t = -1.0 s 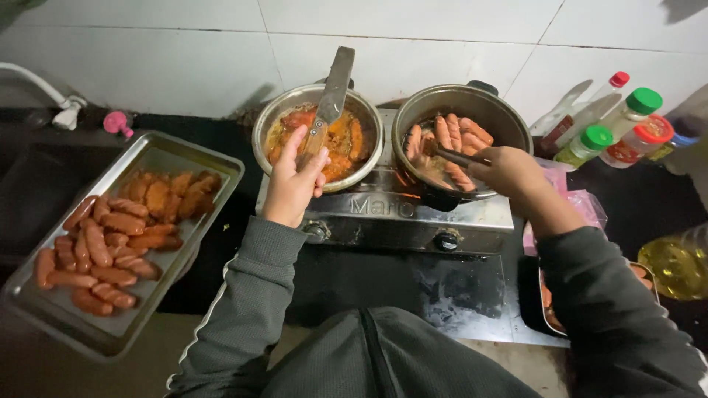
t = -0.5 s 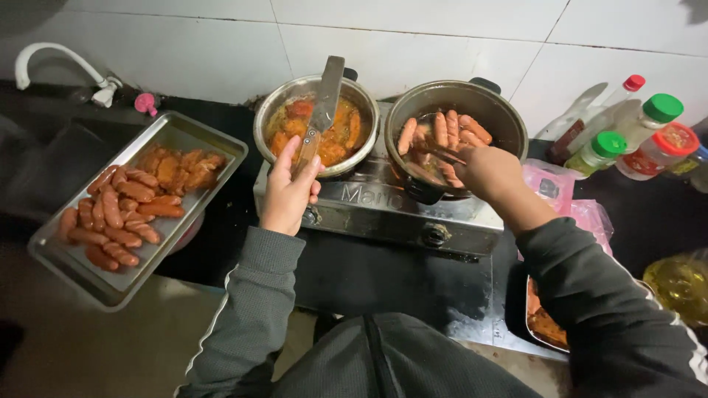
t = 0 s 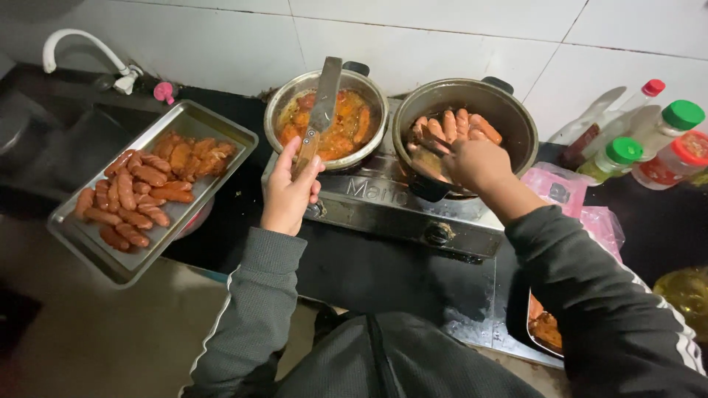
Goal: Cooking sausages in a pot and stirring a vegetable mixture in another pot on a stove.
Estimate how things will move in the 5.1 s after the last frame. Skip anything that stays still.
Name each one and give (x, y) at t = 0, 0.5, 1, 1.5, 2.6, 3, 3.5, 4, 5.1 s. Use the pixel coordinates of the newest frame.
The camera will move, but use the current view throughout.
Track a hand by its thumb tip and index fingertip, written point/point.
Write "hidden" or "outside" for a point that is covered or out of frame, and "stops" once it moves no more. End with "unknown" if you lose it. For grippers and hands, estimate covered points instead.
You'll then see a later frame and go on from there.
knife with wooden handle: (320, 116) (329, 104) (325, 95) (322, 101) (316, 103) (317, 101) (319, 102) (321, 99) (320, 105)
dark wooden tongs: (438, 146) (453, 150) (470, 151) (457, 162) (461, 137) (468, 135) (469, 148) (456, 147) (476, 135)
left hand: (317, 158)/(296, 141) (321, 147)/(302, 128) (310, 146)/(296, 129) (309, 151)/(297, 135) stops
right hand: (445, 159)/(450, 152) (460, 161)/(471, 159) (479, 159)/(487, 154) (476, 181)/(482, 178) (465, 147)/(473, 141) (471, 147)/(481, 142) (471, 153)/(481, 152) (467, 161)/(471, 156) (482, 141)/(493, 139)

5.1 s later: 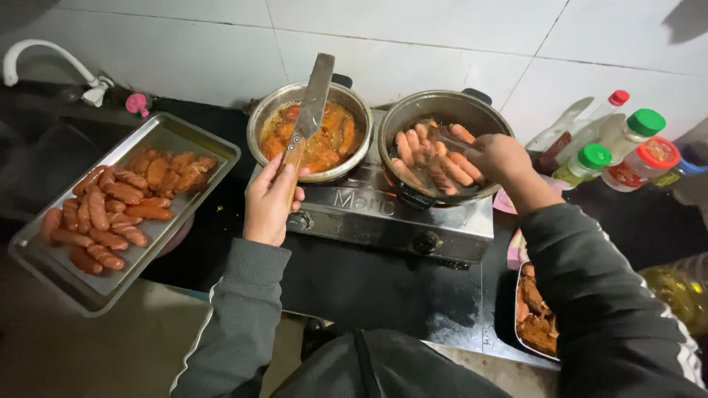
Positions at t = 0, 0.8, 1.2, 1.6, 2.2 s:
dark wooden tongs: (459, 145) (482, 160) (486, 145) (481, 156) (482, 149)
right hand: (465, 151)/(475, 149) (500, 164)/(505, 162) (487, 148)/(499, 153) (494, 160)/(504, 163) (493, 158)/(504, 160)

